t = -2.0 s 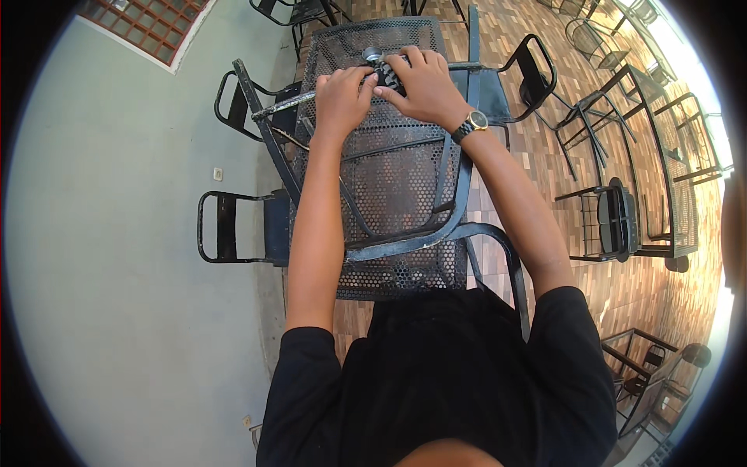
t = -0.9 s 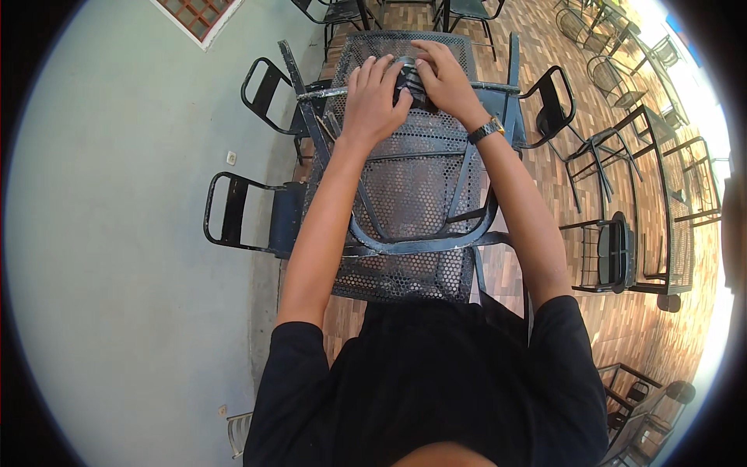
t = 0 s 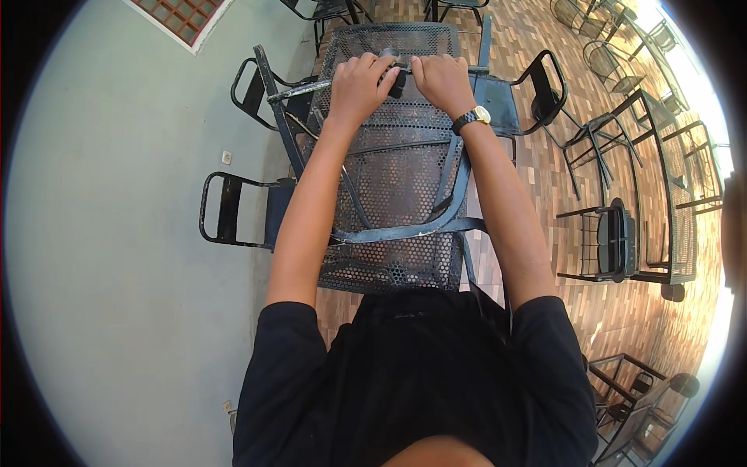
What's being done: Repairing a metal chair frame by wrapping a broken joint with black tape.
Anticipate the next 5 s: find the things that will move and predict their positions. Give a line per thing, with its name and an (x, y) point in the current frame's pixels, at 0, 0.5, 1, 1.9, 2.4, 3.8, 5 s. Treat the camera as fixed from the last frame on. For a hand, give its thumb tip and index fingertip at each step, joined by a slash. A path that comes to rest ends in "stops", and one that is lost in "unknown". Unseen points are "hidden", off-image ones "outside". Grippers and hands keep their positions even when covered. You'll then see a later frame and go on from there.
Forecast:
black cloth with white pattern: (379, 81) (333, 88) (311, 93) (309, 96) (317, 94) (322, 91) (324, 91)
left hand: (394, 69)/(387, 64) (342, 67)/(335, 70) (320, 73)/(310, 74) (317, 76)/(312, 74) (317, 76)/(308, 73) (342, 74)/(333, 77) (345, 71)/(337, 71)
right hand: (413, 61)/(423, 73) (415, 59)/(426, 71) (352, 79)/(363, 78) (352, 80)/(365, 78) (351, 81)/(364, 79) (359, 82)/(362, 77) (360, 81)/(360, 75)

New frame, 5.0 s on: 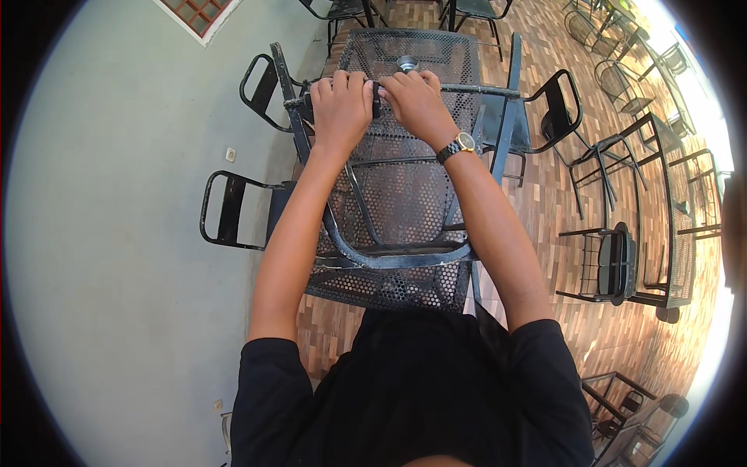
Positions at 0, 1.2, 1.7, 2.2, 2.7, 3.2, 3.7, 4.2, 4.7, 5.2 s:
black cloth with white pattern: (343, 100) (348, 98) (352, 97) (381, 93) (411, 98) (406, 95) (407, 96) (403, 92) (398, 92) (405, 92)
left hand: (368, 82)/(359, 81) (375, 83)/(366, 75) (373, 75)/(364, 83) (396, 63)/(396, 63) (365, 82)/(367, 83) (368, 86)/(364, 89) (371, 87)/(367, 87) (368, 84)/(364, 87) stops
right hand: (382, 93)/(382, 87) (389, 97)/(384, 86) (392, 97)/(384, 82) (402, 70)/(397, 59) (413, 83)/(414, 72) (393, 95)/(403, 74) (400, 92)/(402, 74) (398, 93)/(398, 73) (394, 90)/(398, 72) (396, 82)/(407, 76)

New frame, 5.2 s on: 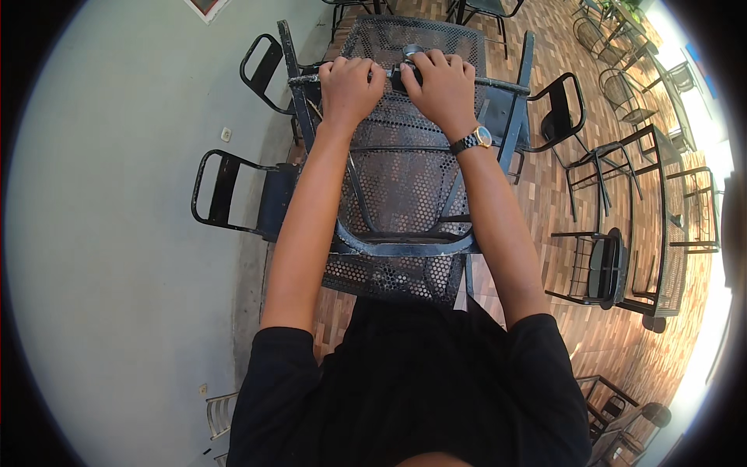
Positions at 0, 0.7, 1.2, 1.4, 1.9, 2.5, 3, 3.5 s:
black metal chair with chipped paint: (406, 189) (403, 189) (409, 187) (407, 187) (403, 185) (388, 190) (381, 191) (368, 185)
black cloth with white pattern: (416, 77) (425, 73) (398, 73) (399, 76) (344, 78) (322, 94) (303, 101) (298, 104)
left hand: (375, 66)/(369, 72) (377, 66)/(370, 74) (375, 63)/(371, 71) (375, 66)/(370, 72) (318, 63)/(321, 64) (304, 76)/(306, 80) (283, 90)/(286, 91) (266, 87)/(270, 76)
right hand: (407, 66)/(419, 61) (418, 58)/(433, 60) (386, 75)/(388, 57) (385, 79)/(388, 59) (329, 83)/(343, 60) (310, 118)/(319, 70) (286, 118)/(292, 84) (284, 108)/(290, 92)

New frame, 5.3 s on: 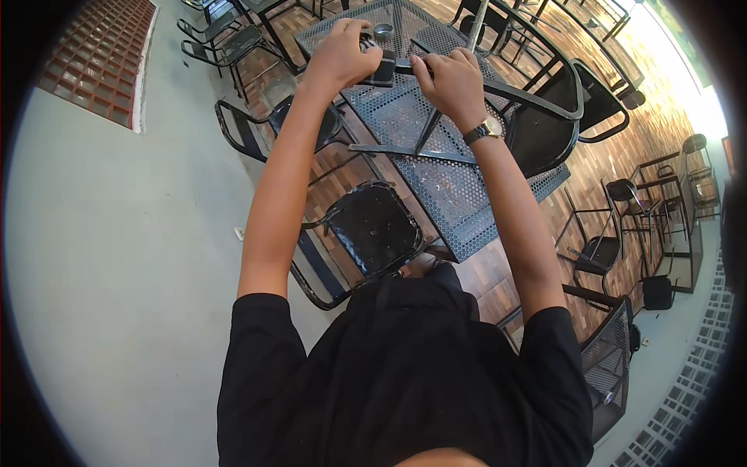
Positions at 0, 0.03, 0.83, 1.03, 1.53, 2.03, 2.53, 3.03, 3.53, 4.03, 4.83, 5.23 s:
black metal chair with chipped paint: (502, 105) (501, 107) (506, 109) (507, 108) (507, 110) (502, 107) (505, 109) (500, 107) (508, 109) (513, 108) stops
black cloth with white pattern: (371, 62) (371, 64) (378, 66) (376, 66) (372, 65) (374, 63) (387, 66) (382, 73) (396, 65) (391, 69) (383, 67) (393, 69)
left hand: (378, 45)/(372, 36) (381, 44)/(370, 39) (392, 61)/(379, 43) (389, 66)/(379, 47) (381, 41)/(352, 49) (385, 47)/(363, 49) (396, 61)/(383, 45) (395, 43)/(372, 54) (413, 53)/(396, 49) (409, 61)/(387, 47) (392, 76)/(382, 45) (407, 78)/(392, 49)
right hand: (418, 62)/(434, 73) (417, 60)/(432, 72) (420, 58)/(431, 70) (419, 59)/(431, 71) (420, 58)/(429, 66) (418, 57)/(430, 69) (421, 58)/(429, 64) (422, 57)/(431, 67) (441, 83)/(445, 62) (434, 83)/(437, 63) (435, 85)/(432, 65) (443, 85)/(439, 65)

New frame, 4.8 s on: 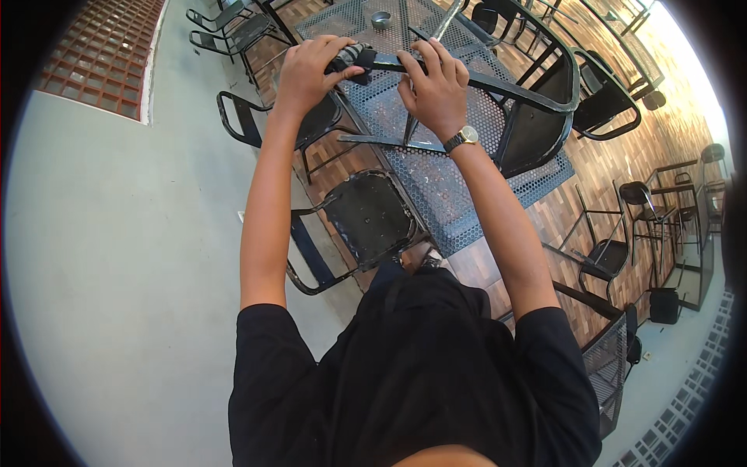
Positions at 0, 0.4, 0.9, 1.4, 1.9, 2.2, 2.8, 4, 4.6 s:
black metal chair with chipped paint: (495, 96) (499, 96) (490, 94) (493, 94) (493, 95) (491, 96) (497, 98) (488, 95) (469, 89)
black cloth with white pattern: (350, 61) (361, 62) (352, 60) (351, 59) (370, 61) (400, 63) (397, 63) (362, 61) (354, 61)
left hand: (360, 69)/(349, 39) (375, 70)/(360, 41) (368, 67)/(353, 38) (367, 67)/(353, 39) (386, 68)/(373, 39) (411, 71)/(393, 42) (392, 58)/(392, 30) (331, 47)/(331, 56) (318, 45)/(332, 34)
right hand: (408, 75)/(402, 54) (417, 75)/(410, 53) (419, 75)/(412, 53) (419, 78)/(411, 54) (420, 78)/(409, 53) (411, 85)/(422, 41) (413, 77)/(423, 46) (355, 74)/(363, 46) (345, 67)/(361, 41)

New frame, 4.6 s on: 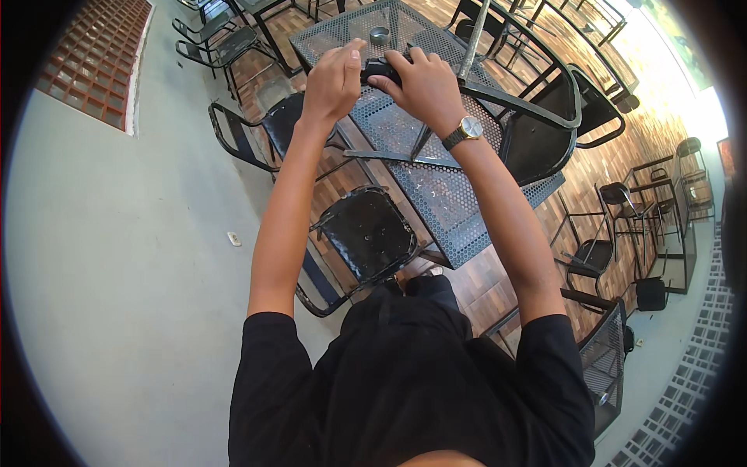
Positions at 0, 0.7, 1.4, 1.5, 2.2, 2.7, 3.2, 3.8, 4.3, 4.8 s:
black metal chair with chipped paint: (502, 107) (504, 106) (520, 115) (520, 115) (519, 117) (511, 112) (518, 116) (513, 116) (511, 117) (501, 121)
black cloth with white pattern: (384, 72) (368, 84) (409, 78) (415, 74) (530, 86) (487, 103) (512, 111) (526, 106) (541, 130) (484, 212)
left hand: (355, 52)/(364, 43) (358, 60)/(356, 39) (430, 73)/(425, 50) (433, 66)/(431, 44) (467, 58)/(458, 42) (479, 70)/(471, 51) (452, 67)/(450, 47) (491, 112)/(483, 82) (490, 113)/(492, 79) (491, 127)/(493, 96)
right hand: (376, 78)/(392, 53) (349, 67)/(353, 56) (406, 85)/(399, 63) (411, 81)/(406, 60) (528, 93)/(535, 81) (475, 95)/(485, 76) (512, 100)/(516, 95) (537, 94)/(531, 82) (550, 117)/(546, 106) (488, 190)/(485, 185)

